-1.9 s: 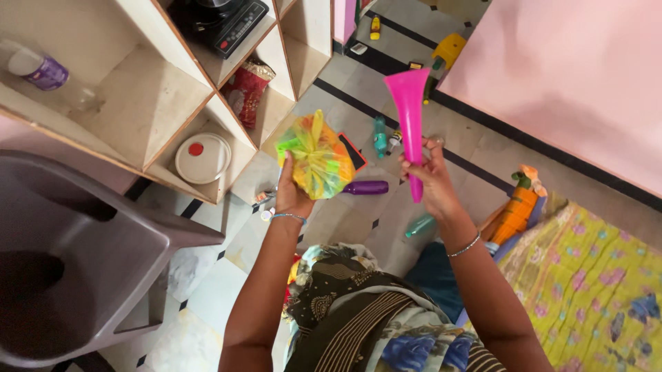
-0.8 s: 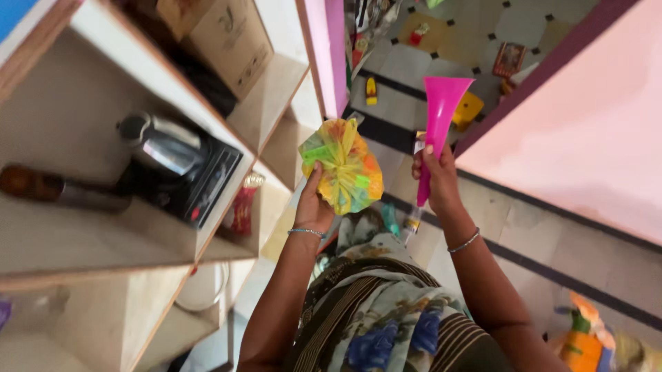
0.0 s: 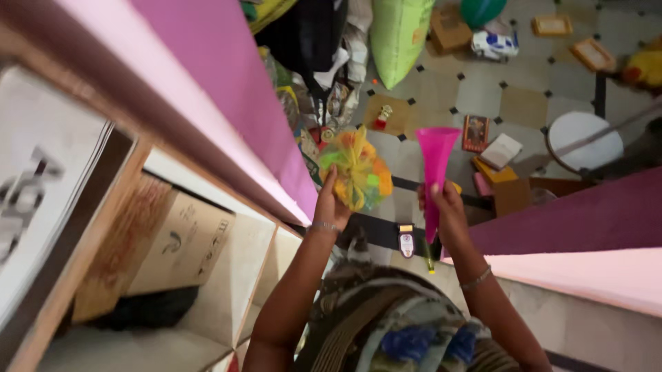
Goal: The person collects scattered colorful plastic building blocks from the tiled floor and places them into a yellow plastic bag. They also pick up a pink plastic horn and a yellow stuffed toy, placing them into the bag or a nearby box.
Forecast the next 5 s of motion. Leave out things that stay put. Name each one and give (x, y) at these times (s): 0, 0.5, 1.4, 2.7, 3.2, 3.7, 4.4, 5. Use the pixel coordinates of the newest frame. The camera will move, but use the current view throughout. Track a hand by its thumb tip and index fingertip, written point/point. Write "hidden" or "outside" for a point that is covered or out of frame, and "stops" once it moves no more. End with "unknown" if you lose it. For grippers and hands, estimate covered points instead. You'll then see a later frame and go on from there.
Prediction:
yellow plastic bag of building blocks: (355, 170) (380, 78) outside outside outside outside outside outside
pink plastic horn: (435, 170) (431, 106) outside outside outside stops
left hand: (332, 167)/(348, 162) (358, 70)/(375, 72) outside outside outside outside outside outside
right hand: (433, 185)/(424, 183) (433, 102)/(423, 105) outside outside outside outside outside outside

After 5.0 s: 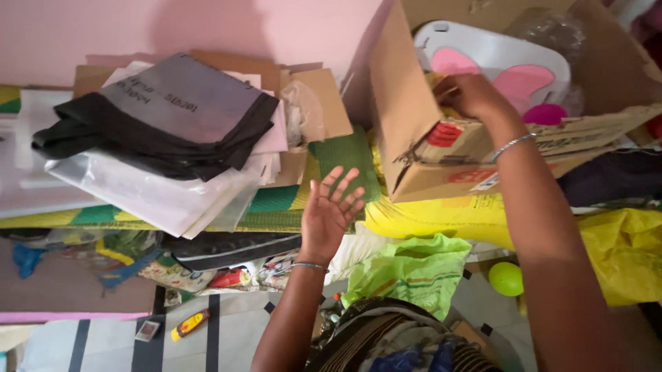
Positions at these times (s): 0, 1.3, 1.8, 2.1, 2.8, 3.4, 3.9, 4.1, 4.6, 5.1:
left hand: (312, 182)/(340, 169) (241, 361)/(254, 350) outside outside outside outside outside outside outside outside
right hand: (447, 101)/(441, 94) (366, 168)/(365, 161) (254, 278)/(253, 268) (161, 355)/(163, 349) (86, 340)/(82, 338) outside outside outside outside outside

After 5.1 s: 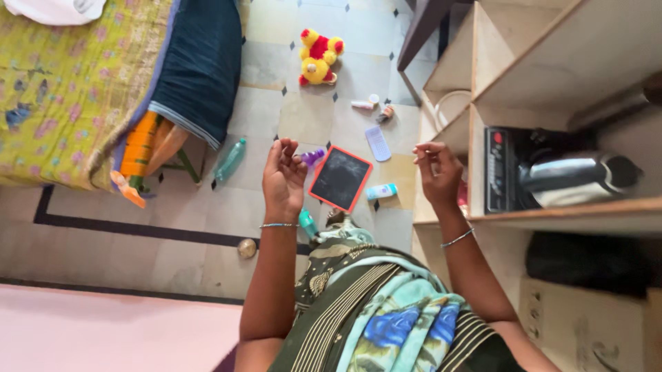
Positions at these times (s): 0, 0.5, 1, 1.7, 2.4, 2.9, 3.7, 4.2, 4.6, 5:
yellow and red stuffed toy: (320, 58) (320, 58) (320, 58) (320, 58) (320, 58) (320, 58) (320, 58) (326, 55) outside outside
left hand: (275, 145)/(284, 143) (249, 11)/(260, 12) outside outside outside outside outside outside outside outside
right hand: (419, 149)/(420, 148) (382, 26)/(382, 24) outside outside outside/(344, 6) (322, 36)/(332, 64) (323, 42)/(333, 62) (330, 53)/(339, 64) (322, 19)/(334, 24) outside

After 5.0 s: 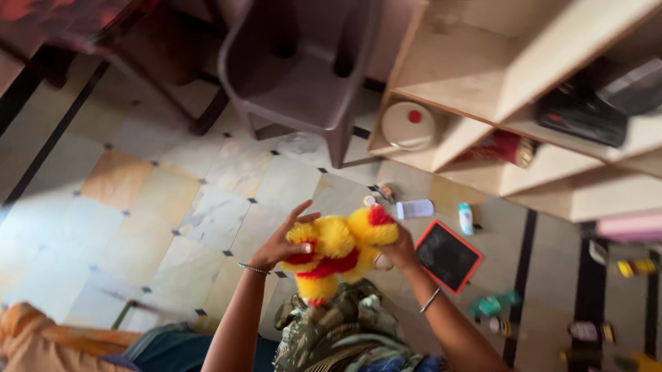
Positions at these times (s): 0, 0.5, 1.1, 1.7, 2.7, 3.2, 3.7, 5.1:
yellow and red stuffed toy: (335, 251) (452, 235) (525, 232) outside outside outside outside outside
left hand: (311, 250)/(306, 203) (420, 221)/(421, 198) (479, 204)/(483, 190) outside outside outside outside outside
right hand: (370, 242)/(376, 221) (514, 274)/(540, 256) outside outside outside outside outside outside

